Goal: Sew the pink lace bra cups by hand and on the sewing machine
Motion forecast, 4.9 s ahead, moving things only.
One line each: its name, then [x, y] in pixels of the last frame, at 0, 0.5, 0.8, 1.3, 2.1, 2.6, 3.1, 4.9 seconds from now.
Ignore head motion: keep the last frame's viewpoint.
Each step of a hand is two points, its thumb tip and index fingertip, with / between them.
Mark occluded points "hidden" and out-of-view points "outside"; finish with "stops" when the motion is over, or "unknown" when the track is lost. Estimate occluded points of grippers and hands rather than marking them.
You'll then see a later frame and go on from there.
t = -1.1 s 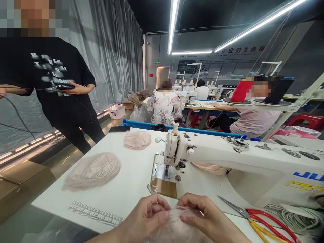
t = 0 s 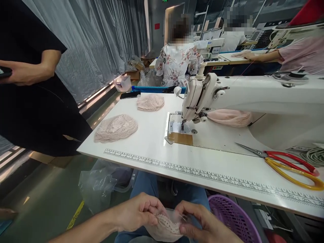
pink lace and mesh bra cup: [166, 226] [165, 220] [167, 217] [169, 224] [170, 222] [170, 223] [171, 223] [179, 208]
left hand: [163, 228]/[166, 223] [164, 215]/[165, 215] [161, 214]/[164, 211] [165, 230]/[165, 224] [164, 239]/[166, 223] [162, 233]/[167, 223] [171, 235]/[173, 226] [176, 224]/[172, 220]
right hand: [178, 224]/[175, 222] [182, 225]/[172, 210] [179, 216]/[175, 217] [178, 219]/[177, 229] [180, 228]/[179, 224] [181, 228]/[181, 228] [177, 227]/[177, 230] [183, 225]/[184, 221]

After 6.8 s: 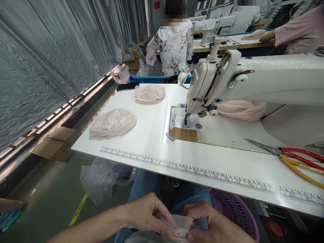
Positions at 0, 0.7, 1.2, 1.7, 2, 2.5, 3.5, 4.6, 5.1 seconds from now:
pink lace and mesh bra cup: [179, 229] [177, 229] [179, 232] [172, 230] [172, 231] [172, 232] [170, 226] [171, 223] [172, 217]
left hand: outside/[179, 231] [175, 232]/[173, 230] [179, 240]/[177, 230] [170, 236]/[168, 228] [169, 239]/[166, 231] [167, 238]/[165, 233] [168, 235]/[172, 208] [168, 235]/[169, 221] [170, 228]/[166, 218]
right hand: [184, 239]/[188, 241] outside/[187, 240] [187, 239]/[185, 240] outside/[184, 237] outside/[187, 239] [185, 242]/[183, 233] [177, 236]/[187, 232] [178, 226]/[186, 228] [182, 222]/[185, 226]

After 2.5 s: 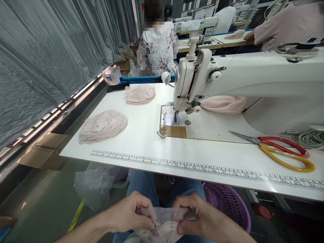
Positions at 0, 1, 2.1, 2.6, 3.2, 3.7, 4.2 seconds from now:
pink lace and mesh bra cup: [164, 226] [162, 221] [163, 218] [164, 212] [166, 213] [166, 218] [166, 217]
left hand: [159, 233]/[158, 228] [159, 230]/[165, 204] [160, 230]/[162, 216] [161, 223]/[159, 214] [163, 214]/[165, 216] [160, 220]/[162, 220] [160, 218]/[162, 220]
right hand: [176, 235]/[174, 226] [168, 229]/[178, 225] [170, 220]/[178, 221] [173, 216]/[176, 219] [172, 218]/[178, 221] [174, 219]/[177, 229] [176, 212]/[182, 227]

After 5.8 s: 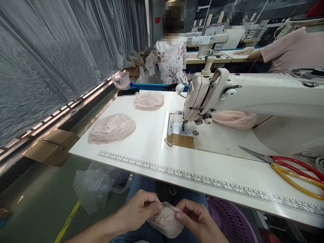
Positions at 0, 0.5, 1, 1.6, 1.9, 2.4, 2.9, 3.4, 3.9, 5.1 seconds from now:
pink lace and mesh bra cup: [167, 219] [170, 224] [169, 225] [168, 225] [169, 225] [170, 229] [168, 229] [167, 232] [170, 233] [171, 235]
left hand: [165, 203]/[158, 219] [169, 221]/[166, 221] [165, 215]/[168, 220] [161, 216]/[167, 220] [164, 221]/[168, 219] [168, 231]/[167, 225] [167, 225]/[166, 226] [162, 240]/[163, 233] outside/[165, 236] [164, 239]/[163, 237]
right hand: [175, 211]/[175, 220] [173, 214]/[176, 223] [173, 218]/[174, 223] [170, 221]/[176, 227] [168, 219]/[178, 229] [169, 221]/[177, 232] [167, 219]/[176, 234] [170, 236]/[175, 237] [172, 232]/[175, 236] [183, 227]/[186, 233]

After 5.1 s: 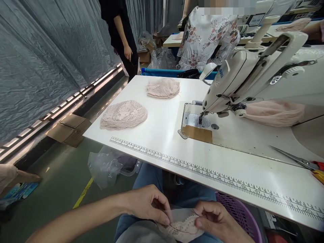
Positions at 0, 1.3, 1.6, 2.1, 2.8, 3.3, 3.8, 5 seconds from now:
pink lace and mesh bra cup: [182, 225] [183, 227] [184, 228] [182, 227] [179, 228] [178, 227] [181, 228] [172, 224]
left hand: [176, 230]/[174, 225] outside/[175, 229] [188, 242]/[175, 230] [181, 238]/[175, 228] [180, 238]/[174, 229] [179, 238]/[172, 229] [180, 238]/[172, 230] [174, 221]/[172, 220]
right hand: [195, 221]/[197, 225] [188, 229]/[188, 233] [185, 230]/[188, 233] [184, 228]/[187, 229] [183, 231]/[186, 225] [181, 227]/[184, 233] unknown

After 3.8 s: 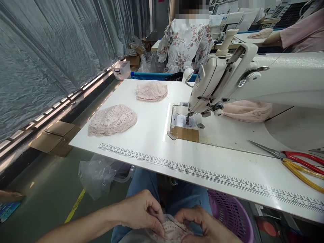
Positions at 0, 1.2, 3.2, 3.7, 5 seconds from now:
pink lace and mesh bra cup: [173, 229] [164, 227] [171, 219] [173, 222] [174, 229]
left hand: [170, 241]/[164, 233] [164, 224]/[163, 224] [154, 221]/[161, 217] [154, 226]/[160, 221] outside/[167, 236]

